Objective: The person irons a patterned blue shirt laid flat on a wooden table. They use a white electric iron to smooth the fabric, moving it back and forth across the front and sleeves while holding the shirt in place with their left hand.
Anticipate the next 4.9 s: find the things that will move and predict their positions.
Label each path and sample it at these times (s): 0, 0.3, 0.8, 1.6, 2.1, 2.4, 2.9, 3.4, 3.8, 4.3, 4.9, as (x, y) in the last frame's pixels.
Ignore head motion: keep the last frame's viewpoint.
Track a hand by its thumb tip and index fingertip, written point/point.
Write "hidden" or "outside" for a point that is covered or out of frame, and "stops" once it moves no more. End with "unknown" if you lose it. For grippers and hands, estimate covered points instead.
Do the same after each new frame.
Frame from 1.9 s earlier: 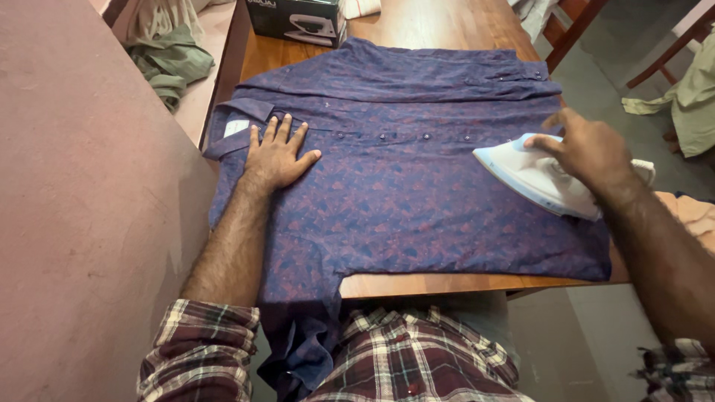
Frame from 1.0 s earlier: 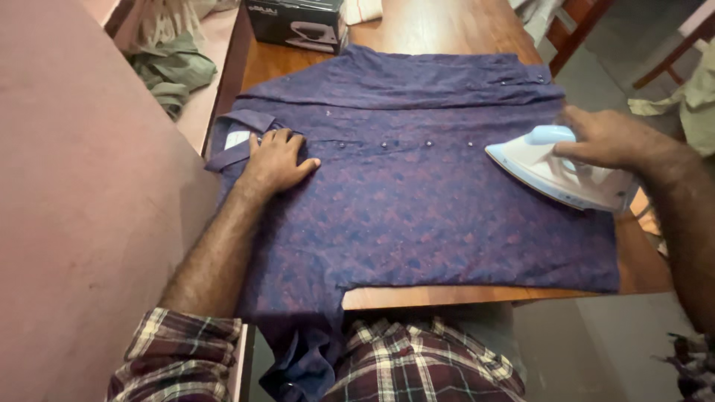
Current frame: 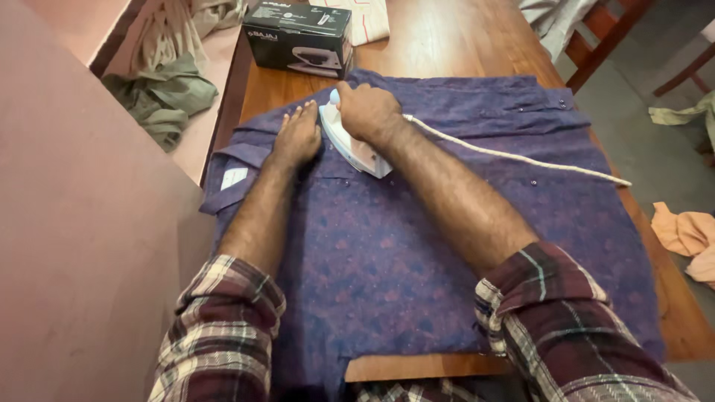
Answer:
white and blue electric iron: (353, 135) (376, 122) (448, 118) (400, 116) (446, 113) (467, 114) (441, 130) (494, 133) (531, 135) (497, 126) (364, 111)
left hand: (315, 128)/(312, 104) (318, 132)/(314, 109) (324, 134)/(314, 113) (351, 106)/(334, 82) (351, 107)/(335, 83) (350, 106)/(333, 82) (348, 103)/(331, 79) (350, 103)/(333, 78) (349, 103)/(332, 78) (328, 92)/(317, 72) (313, 114)/(301, 89)
right hand: (339, 103)/(348, 92) (371, 92)/(378, 82) (442, 90)/(453, 83) (391, 89)/(398, 73) (442, 89)/(447, 69) (460, 94)/(462, 69) (437, 118)/(440, 98) (497, 119)/(507, 104) (542, 121)/(562, 109) (489, 112)/(508, 93) (347, 83)/(370, 73)

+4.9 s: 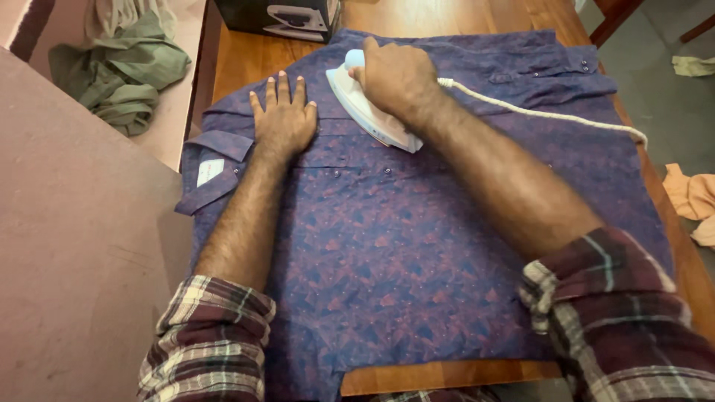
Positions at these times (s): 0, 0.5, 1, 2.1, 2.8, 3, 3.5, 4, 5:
white and blue electric iron: (373, 103) (454, 81) (469, 79) (423, 114) (508, 104) (473, 145) (385, 316) (365, 280) (379, 286)
left hand: (314, 105)/(298, 76) (319, 105)/(298, 80) (322, 104)/(299, 78) (321, 133)/(290, 103) (316, 150)/(296, 126) (317, 169)/(292, 140) (313, 170)/(281, 142) (304, 166)/(281, 145) (316, 183)/(273, 148)
right hand: (351, 71)/(378, 55) (442, 40)/(468, 27) (454, 40)/(486, 32) (404, 81)/(431, 71) (496, 70)/(530, 46) (456, 125)/(486, 96) (358, 313)/(378, 274) (334, 272)/(360, 242) (357, 287)/(374, 249)

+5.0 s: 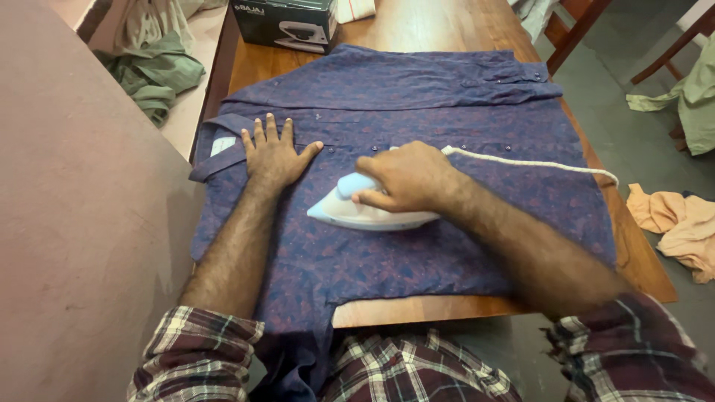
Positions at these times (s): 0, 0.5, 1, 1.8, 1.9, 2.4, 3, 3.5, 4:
white and blue electric iron: (373, 204) (405, 221) (445, 183) (521, 183) (530, 184) (428, 214) (420, 230) (518, 215) (536, 195)
right hand: (356, 201)/(370, 177) (395, 217)/(409, 193) (427, 157)/(453, 147) (511, 158)/(537, 151) (517, 157)/(544, 148) (412, 204)/(427, 175) (403, 212)/(423, 193) (507, 188)/(529, 173) (526, 166)/(556, 156)

